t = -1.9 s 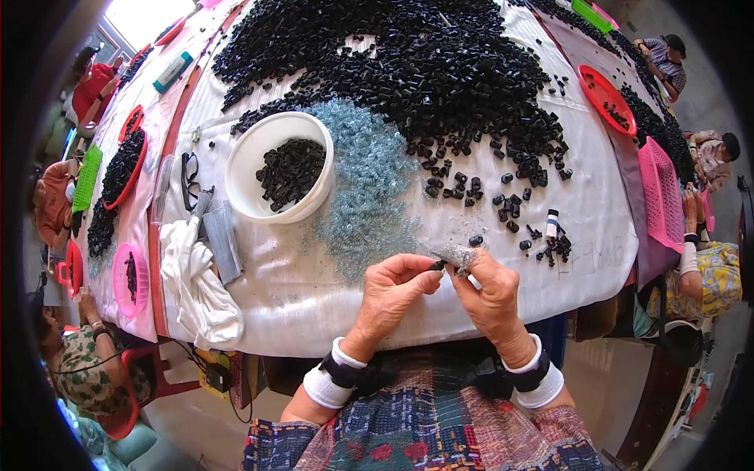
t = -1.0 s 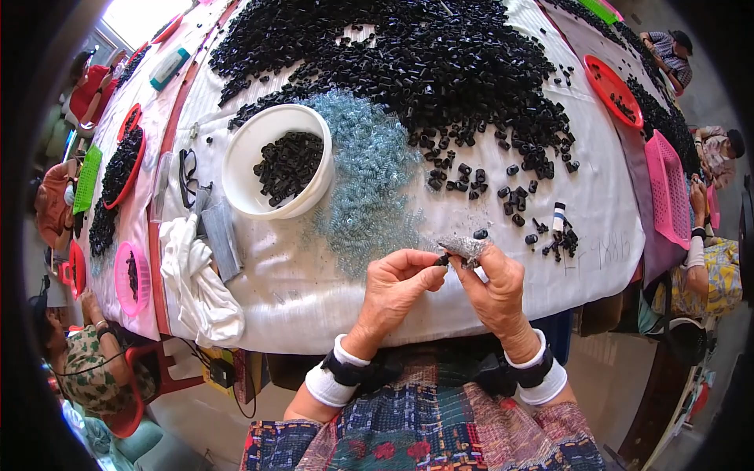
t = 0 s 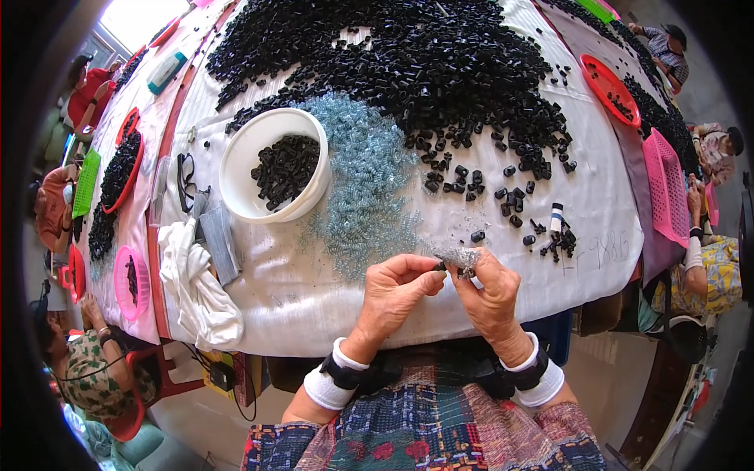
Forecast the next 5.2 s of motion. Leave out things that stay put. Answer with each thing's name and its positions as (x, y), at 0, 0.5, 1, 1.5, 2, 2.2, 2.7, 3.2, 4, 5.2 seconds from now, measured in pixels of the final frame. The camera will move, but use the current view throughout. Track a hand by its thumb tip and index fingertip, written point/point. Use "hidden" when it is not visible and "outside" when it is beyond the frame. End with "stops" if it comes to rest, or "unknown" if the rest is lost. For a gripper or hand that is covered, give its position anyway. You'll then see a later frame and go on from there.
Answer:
small blade tool with a gray wrapped handle: (459, 258) (449, 258) (458, 238) (444, 251) (445, 254) (450, 254) (454, 258) (450, 273) (448, 190) (448, 164)
small black plastic cap: (439, 267) (441, 269) (433, 259) (436, 267) (440, 269) (443, 271) (444, 271) (446, 289) hidden hidden
left hand: (437, 276)/(437, 264) (438, 272)/(438, 265) (428, 261)/(432, 261) (431, 263)/(436, 261) (435, 265)/(437, 266) (438, 265)/(440, 266) (428, 262)/(437, 266) (438, 282)/(443, 286) (273, 183)/(291, 171) (411, 263)/(425, 244)
right hand: (455, 273)/(455, 257) (454, 275)/(453, 264) (442, 277)/(451, 244) (430, 279)/(444, 259) (432, 282)/(449, 267) (436, 281)/(453, 266) (436, 282)/(454, 274) (436, 294)/(455, 286) (463, 214)/(452, 196) (463, 178)/(453, 169)

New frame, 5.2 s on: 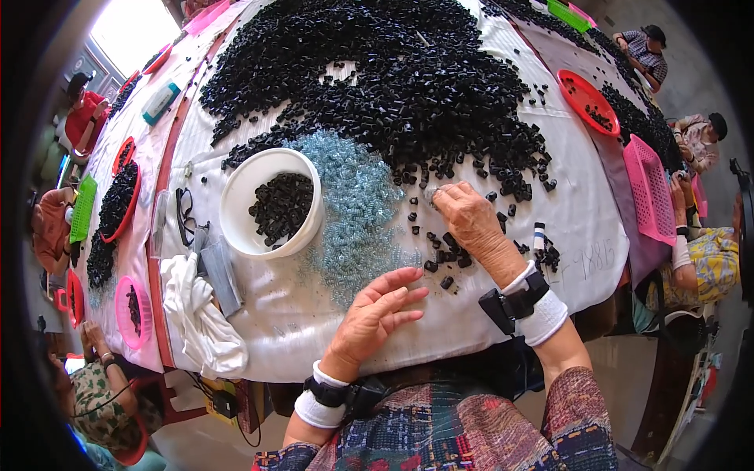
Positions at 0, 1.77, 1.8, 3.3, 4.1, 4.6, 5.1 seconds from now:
small blade tool with a gray wrapped handle: (432, 194) (424, 237) (424, 237) (422, 237) (430, 239) (393, 236) (419, 238)
left hand: (402, 290)/(415, 272) (389, 288)/(406, 273) (390, 289)/(408, 275) (401, 287)/(408, 277) (404, 292)/(405, 283) (396, 297)/(397, 286) (402, 290)/(401, 281)
right hand: (447, 206)/(437, 199) (446, 255)/(435, 243) (444, 255)/(433, 242) (433, 259)/(430, 248) (439, 263)/(435, 253) (402, 262)/(398, 245) (432, 267)/(423, 253)

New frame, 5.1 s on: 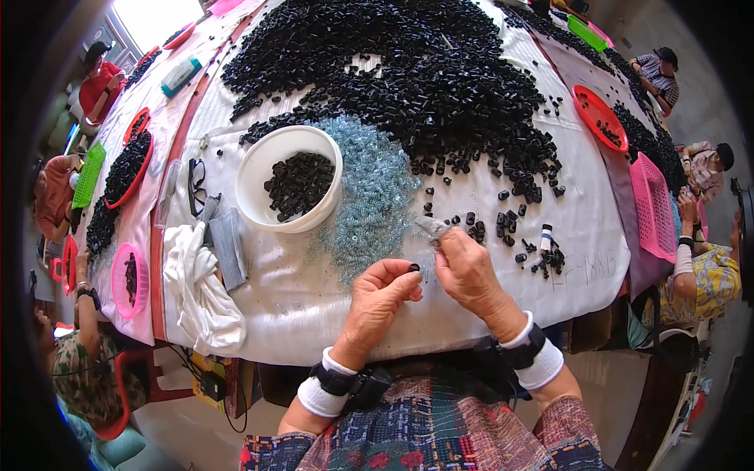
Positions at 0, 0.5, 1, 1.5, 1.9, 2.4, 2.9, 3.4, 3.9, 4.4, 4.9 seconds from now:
small blade tool with a gray wrapped handle: (431, 227) (436, 263) (461, 256) (461, 259) (469, 263) (471, 214) (454, 216) (444, 210) (466, 244) (457, 264) (455, 259)
small black plastic cap: (413, 268) (429, 276) (439, 277) (438, 279) (438, 278) (433, 275) (434, 273) (432, 273) (435, 273) (439, 278) (441, 278)
left hand: (411, 276)/(411, 268) (433, 284)/(428, 271) (436, 286)/(435, 273) (436, 288)/(435, 275) (436, 287)/(436, 273) (435, 285)/(434, 274) (432, 285)/(430, 273) (430, 281)/(430, 271) (433, 280)/(432, 270) (439, 286)/(438, 274) (441, 283)/(441, 274)
right hand: (441, 257)/(434, 241) (450, 282)/(443, 271) (457, 278)/(453, 256) (451, 280)/(453, 262) (462, 285)/(459, 262) (478, 233)/(473, 219) (458, 225)/(456, 218) (452, 221)/(447, 212) (453, 267)/(457, 246) (455, 279)/(453, 267) (456, 274)/(460, 269)

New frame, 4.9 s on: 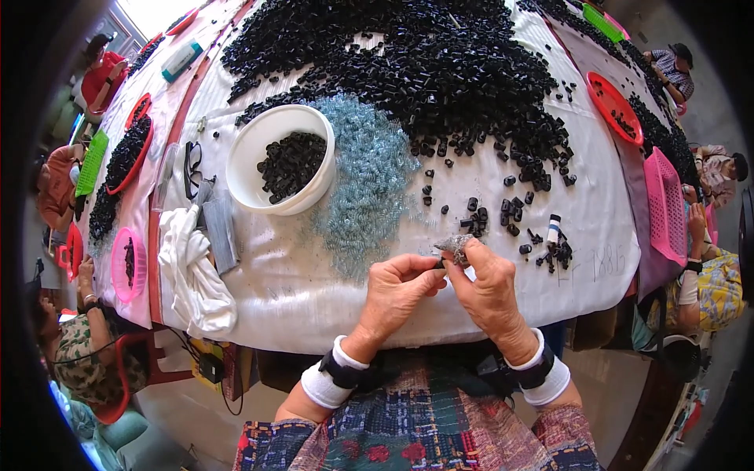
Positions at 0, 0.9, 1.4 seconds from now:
right hand: (456, 262)/(460, 258) (427, 287)/(438, 253) (431, 280)/(444, 264)

